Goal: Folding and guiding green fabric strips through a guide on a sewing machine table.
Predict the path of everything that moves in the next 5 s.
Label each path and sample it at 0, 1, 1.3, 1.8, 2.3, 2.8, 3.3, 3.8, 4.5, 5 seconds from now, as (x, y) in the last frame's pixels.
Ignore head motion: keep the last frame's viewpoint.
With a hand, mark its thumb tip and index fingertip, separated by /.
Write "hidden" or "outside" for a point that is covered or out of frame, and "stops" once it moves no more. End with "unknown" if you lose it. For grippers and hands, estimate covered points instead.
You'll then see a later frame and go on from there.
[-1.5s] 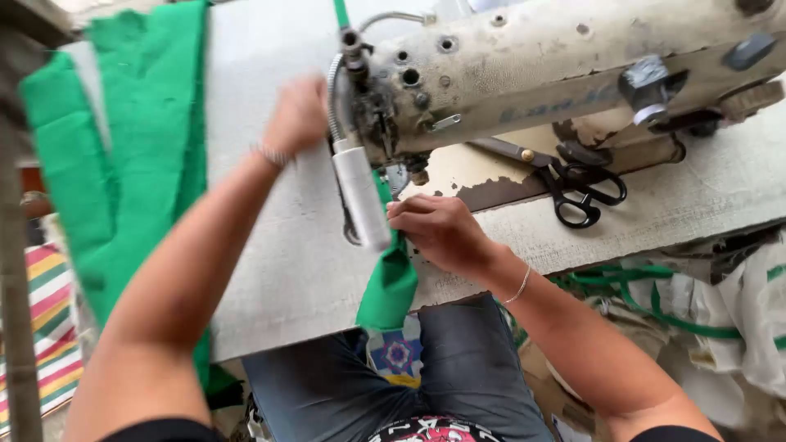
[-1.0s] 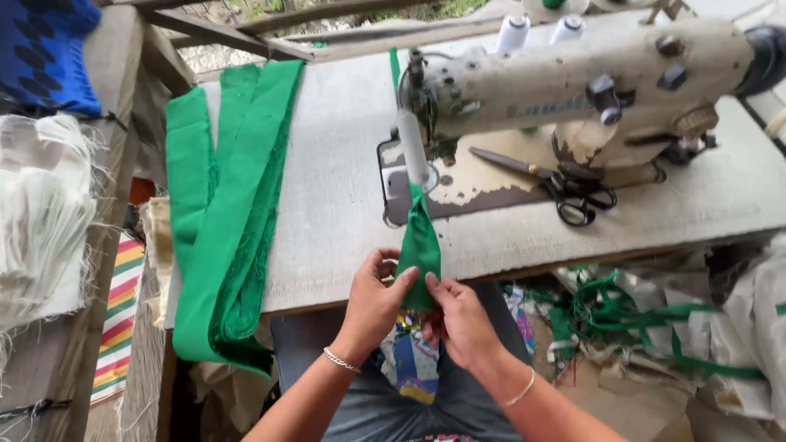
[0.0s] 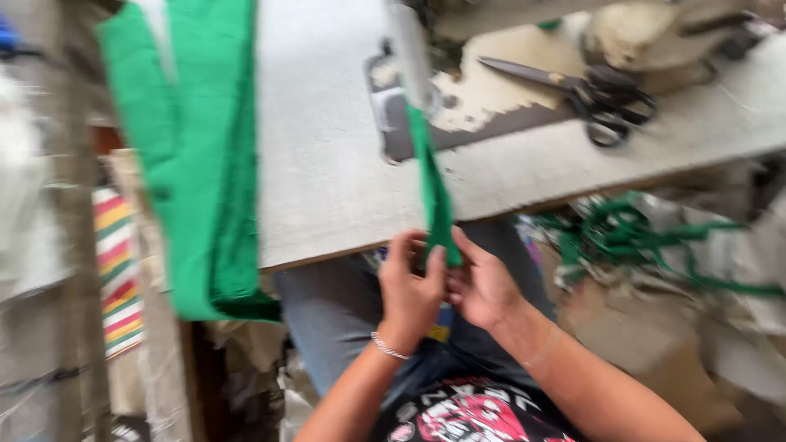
green fabric strip: (424, 153) (409, 118) (422, 154) (425, 167) (426, 170) (426, 172) (429, 164) (436, 180) (433, 145) (433, 146)
left hand: (436, 250)/(424, 237) (433, 245)/(436, 248) (433, 253)/(433, 252) (429, 251)/(427, 258) (437, 259)/(439, 252) (444, 261)/(439, 254) (436, 258)/(437, 254) (435, 184)/(432, 180) (435, 188)/(435, 195) (426, 151)/(424, 117)
right hand: (453, 226)/(437, 250) (447, 250)/(440, 243) (450, 250)/(449, 262) (450, 249)/(447, 267) (450, 257)/(442, 269) (461, 269)/(434, 266) (445, 248)/(437, 252) (452, 256)/(451, 259) (453, 256)/(450, 262) (454, 253)/(447, 254)

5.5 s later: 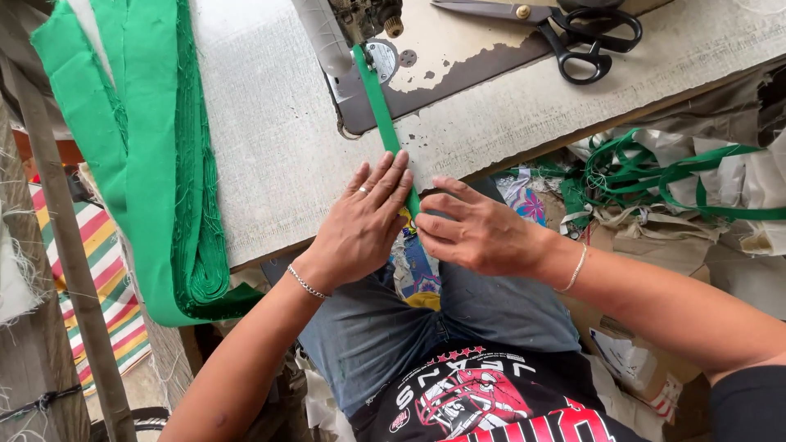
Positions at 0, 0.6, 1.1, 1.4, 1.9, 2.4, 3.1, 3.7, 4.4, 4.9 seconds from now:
green fabric strip: (379, 110) (388, 120) (381, 113) (393, 117) (413, 157) (404, 139) (391, 111) (390, 109) (381, 98) (387, 107)
left hand: (410, 219)/(414, 172) (387, 133)/(383, 92) (354, 145)/(360, 126) (349, 38)/(348, 28) (353, 29)/(346, 35) unknown
right hand: (423, 236)/(422, 237) (427, 238)/(428, 238) (430, 232)/(427, 235) (429, 228)/(431, 233) (405, 188)/(407, 191) (385, 124)/(394, 132) (405, 130)/(395, 119) (415, 134)/(398, 139) (412, 143)/(398, 143) (411, 144)/(392, 138)

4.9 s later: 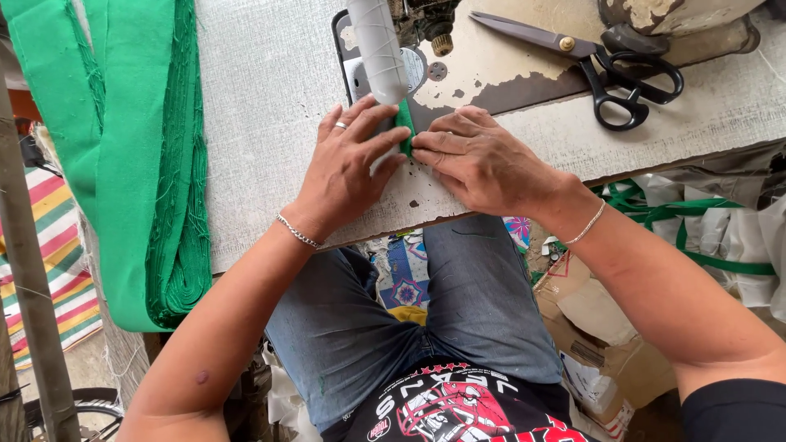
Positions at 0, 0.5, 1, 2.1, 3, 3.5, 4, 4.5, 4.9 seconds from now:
green fabric strip: (404, 119) (390, 76) (387, 27) outside stops
green fabric strip: hidden hidden hidden (116, 146) (110, 229) (72, 202) (375, 181) (334, 116) (355, 130)
left hand: (405, 157)/(408, 132) (389, 135)/(406, 99) (383, 110)/(388, 83) (155, 322)/(123, 311) (101, 330)/(110, 374) (132, 321)/(149, 284) (397, 250)/(395, 238) (388, 277)/(384, 245) (395, 277)/(390, 268)
right hand: (430, 168)/(411, 159) (411, 144)/(416, 131) (405, 149)/(405, 93) (427, 111)/(427, 93) (426, 102)/(429, 85) (437, 78)/(431, 84) unknown

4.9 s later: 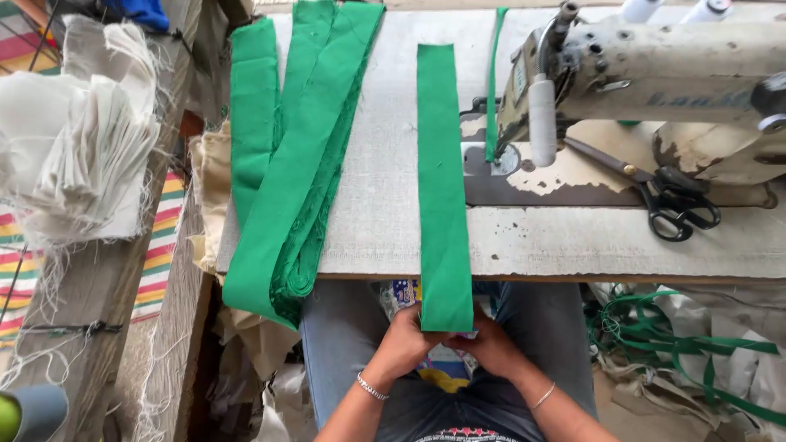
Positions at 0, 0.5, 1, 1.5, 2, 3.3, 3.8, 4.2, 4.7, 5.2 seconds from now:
green fabric strip: (443, 203) (445, 257) (447, 297) (461, 307) (491, 340) (575, 393) (562, 379) (538, 335) (547, 329) (560, 278)
left hand: (457, 331)/(450, 324) (453, 324)/(449, 317) (451, 317)/(452, 312) (452, 325)/(454, 330) (468, 332)/(475, 332) (539, 370)/(539, 365) (539, 355)/(540, 355) (511, 321)/(514, 315) (539, 363)/(524, 339) (519, 314)/(510, 316)
right hand: (445, 342)/(448, 307) (445, 362)/(441, 340) (443, 354)/(441, 342) (463, 322)/(459, 308) (488, 342)/(493, 342) (621, 388)/(591, 379) (598, 364)/(579, 344) (566, 312)/(570, 317) (569, 291)/(565, 294) (590, 252)/(586, 247)

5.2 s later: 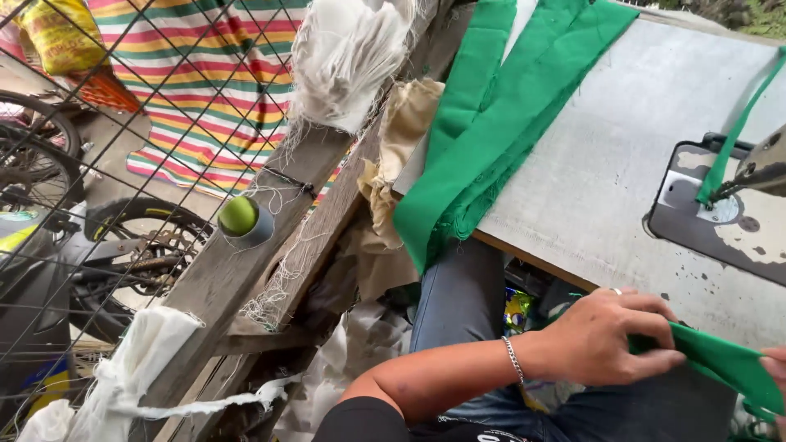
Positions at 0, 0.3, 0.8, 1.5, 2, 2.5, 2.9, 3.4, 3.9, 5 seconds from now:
green fabric strip: (718, 359) (703, 358) (696, 356) (683, 340) (677, 343) (674, 347) (663, 338) (655, 334) (659, 336) (626, 309)
left hand: (680, 356)/(662, 356) (666, 345)/(633, 337) (659, 339)/(665, 332) (655, 329)/(667, 329) (649, 331)/(649, 328) (648, 337)/(646, 332) (641, 332)/(641, 327) (635, 332)/(633, 325) (643, 344)/(646, 343) (637, 295)/(632, 298)
right hand: (759, 357)/(755, 350) (745, 362)/(748, 359) (744, 355)/(745, 335) (727, 351)/(733, 368) (718, 363)/(742, 356) (714, 368)/(720, 329) (710, 345)/(708, 324) (698, 340)/(700, 335) (701, 341)/(710, 334) (670, 280)/(659, 268)

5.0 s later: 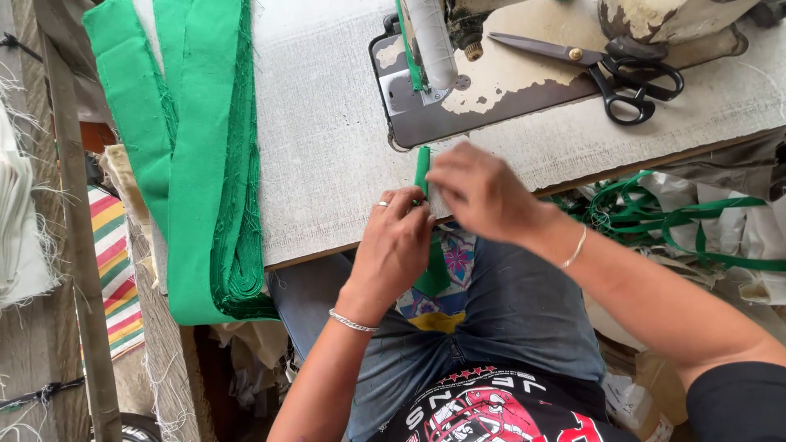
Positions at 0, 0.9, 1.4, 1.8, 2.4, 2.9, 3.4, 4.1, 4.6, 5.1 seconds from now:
green fabric strip: (429, 233) (451, 219) (449, 211) (449, 202) (450, 198) (447, 192) (447, 191) (442, 197) (452, 195) (461, 212)
left hand: (426, 215)/(427, 218) (448, 189)/(437, 149) (447, 186)/(437, 141) (446, 180)/(436, 137) (448, 176)/(440, 139) (439, 145)/(426, 108) (433, 137)/(426, 98) (430, 125)/(421, 85) (459, 222)/(435, 191) (468, 290)/(452, 273)
right hand: (439, 182)/(425, 178) (461, 193)/(442, 173) (462, 187)/(436, 170) (459, 173)/(433, 164) (457, 175)/(437, 161) (441, 141)/(429, 132) (438, 140)/(433, 132) (448, 128)/(432, 116) (448, 250)/(448, 228) (480, 269)/(476, 258)

